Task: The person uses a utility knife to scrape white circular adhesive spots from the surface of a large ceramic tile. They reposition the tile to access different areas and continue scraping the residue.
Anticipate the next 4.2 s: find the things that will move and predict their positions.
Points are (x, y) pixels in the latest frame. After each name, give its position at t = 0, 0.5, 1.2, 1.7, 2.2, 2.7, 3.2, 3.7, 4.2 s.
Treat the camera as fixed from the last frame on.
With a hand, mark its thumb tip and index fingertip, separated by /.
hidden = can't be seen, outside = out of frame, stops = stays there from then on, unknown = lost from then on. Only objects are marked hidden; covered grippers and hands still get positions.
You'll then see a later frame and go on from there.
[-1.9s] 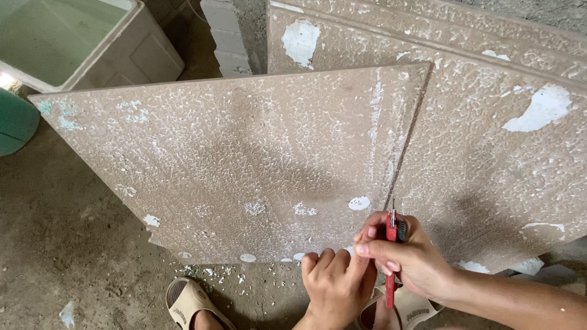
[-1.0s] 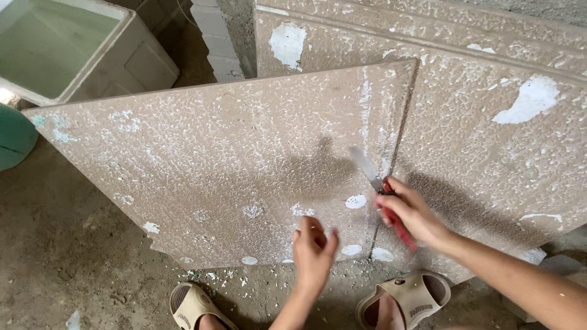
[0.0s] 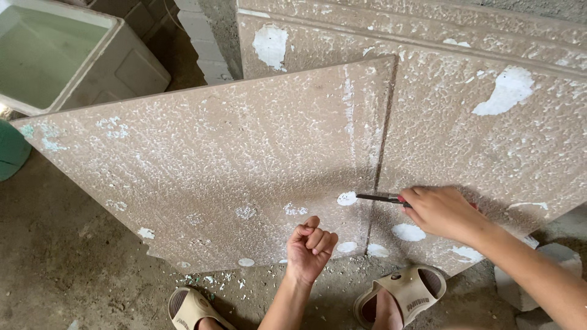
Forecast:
red utility knife: (413, 202) (387, 217) (350, 218) (333, 218) (332, 218) (327, 215) stops
left hand: (311, 228)/(304, 235) (322, 227)/(315, 232) (363, 243)/(357, 215) (341, 228)/(342, 222) (321, 226)/(346, 238) (338, 228)/(344, 236) (310, 229)/(342, 244) (336, 232)/(341, 239) (335, 232)/(337, 241)
right hand: (405, 208)/(409, 200) (384, 229)/(385, 223) (358, 220)/(351, 228) (337, 218)/(348, 220) (330, 225)/(342, 218) (331, 225)/(343, 213) (330, 230)/(341, 217) (333, 229)/(343, 217) (333, 230)/(336, 214)

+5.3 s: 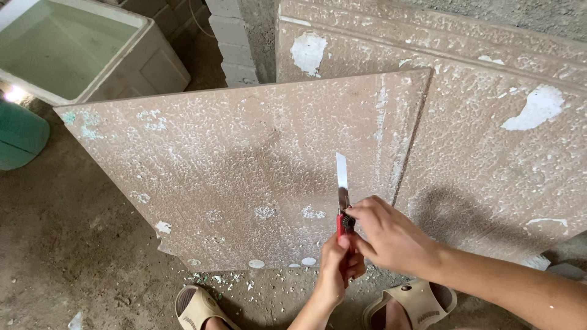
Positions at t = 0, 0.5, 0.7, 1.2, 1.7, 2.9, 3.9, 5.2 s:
red utility knife: (344, 221) (343, 222) (341, 221) (341, 218) (344, 219) (335, 223) (338, 221) (394, 200)
left hand: (343, 238)/(359, 251) (327, 225)/(352, 248) (326, 225)/(351, 245) (317, 223)/(354, 237) (315, 223)/(358, 234) (313, 238)/(346, 224) (355, 248)/(313, 202) (321, 215)/(319, 226)
right hand: (353, 236)/(353, 213) (354, 236)/(343, 220) (356, 235)/(338, 219) (345, 230)/(340, 222) (343, 236)/(347, 217) (342, 230)/(350, 227) (346, 226)/(336, 223) (382, 196)/(386, 196)

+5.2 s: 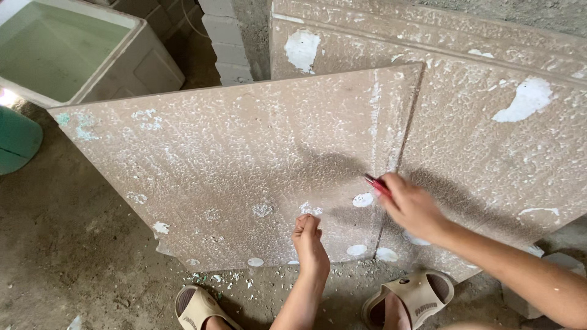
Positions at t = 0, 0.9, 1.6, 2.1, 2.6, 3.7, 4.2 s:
red utility knife: (389, 194) (398, 189) (406, 188) (401, 201) (351, 217) (323, 223) (332, 224)
left hand: (317, 213)/(316, 223) (355, 226)/(349, 229) (377, 249)/(362, 242) (374, 245)/(356, 225) (334, 233)/(316, 213) (308, 232)/(303, 227) (317, 235)/(311, 226)
right hand: (376, 192)/(381, 191) (412, 196)/(396, 185) (415, 191)/(400, 183) (407, 205)/(411, 199) (355, 219)/(348, 218) (335, 220)/(328, 221) (337, 225)/(334, 228)

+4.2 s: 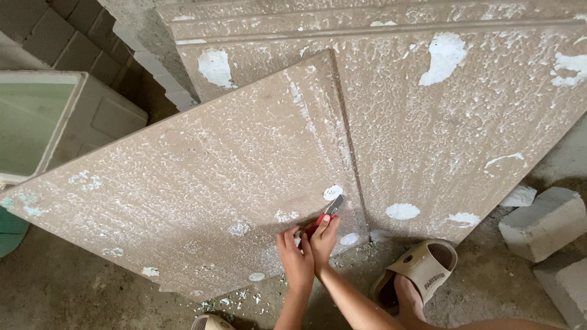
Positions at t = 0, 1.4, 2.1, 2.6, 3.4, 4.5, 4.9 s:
red utility knife: (321, 218) (323, 218) (346, 209) (348, 205) (368, 166) (354, 166) (349, 166)
left hand: (304, 234)/(296, 227) (343, 227)/(329, 205) (333, 197)/(323, 194) (329, 194)/(326, 190) (327, 207)/(320, 206) (319, 205)/(303, 210) (318, 207)/(309, 217)
right hand: (325, 217)/(325, 221) (335, 213)/(318, 220) (348, 207)/(348, 212) (350, 204)/(350, 206) (371, 166)/(363, 167) (355, 174)/(343, 168) (349, 171)/(342, 166)

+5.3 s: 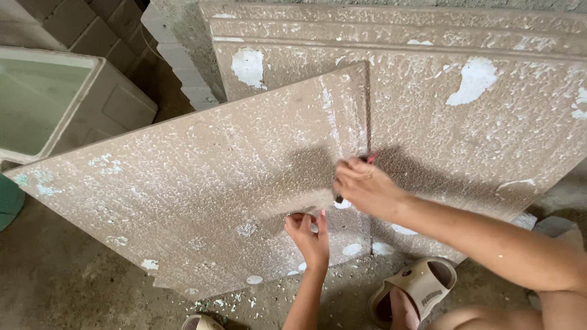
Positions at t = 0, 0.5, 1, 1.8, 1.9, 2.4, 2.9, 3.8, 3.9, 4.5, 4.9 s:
red utility knife: (355, 179) (355, 176) (355, 177) (351, 179) (356, 178) (358, 176) (363, 178) (380, 174) (380, 178) (368, 186) (372, 176)
left hand: (322, 212)/(317, 224) (317, 218)/(316, 228) (318, 224)/(314, 233) (320, 222)/(317, 228) (321, 219)/(316, 225) (317, 221)/(317, 228) (323, 221)/(308, 213) (338, 228)/(311, 209) (338, 227)/(314, 210) (335, 225)/(314, 213) (332, 231)/(322, 224)
right hand: (355, 184)/(344, 176) (358, 180)/(353, 177) (355, 187)/(347, 178) (352, 189)/(346, 182) (359, 186)/(350, 182) (360, 183)/(350, 181) (362, 184)/(357, 181) (381, 177)/(374, 176) (379, 183)/(370, 180) (374, 187)/(361, 185) (367, 181)/(366, 180)

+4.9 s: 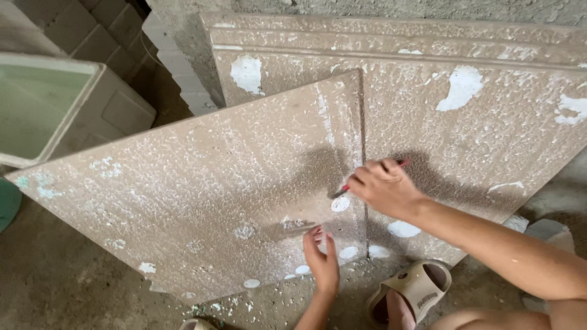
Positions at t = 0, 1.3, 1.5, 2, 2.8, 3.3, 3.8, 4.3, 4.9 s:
red utility knife: (368, 180) (377, 184) (375, 182) (371, 174) (372, 173) (356, 171) (289, 165) (178, 118) (176, 122)
large beige ceramic tile with round white spots: (231, 194) (231, 194) (231, 194) (231, 194) (231, 194) (231, 194) (231, 194) (264, 177) (290, 186)
left hand: (329, 234)/(319, 227) (328, 213)/(316, 211) (305, 214)/(294, 214) (329, 214)/(324, 207) (333, 213)/(326, 206) (293, 220)/(290, 217) (205, 210)/(204, 206) (197, 251)/(203, 251) (219, 288)/(238, 286)
right hand: (363, 184)/(362, 184) (364, 196)/(374, 185) (360, 196)/(371, 183) (357, 187)/(365, 176) (356, 187)/(366, 176) (349, 175)/(361, 172) (289, 167)/(284, 154) (183, 121)/(169, 100) (158, 130)/(193, 132)

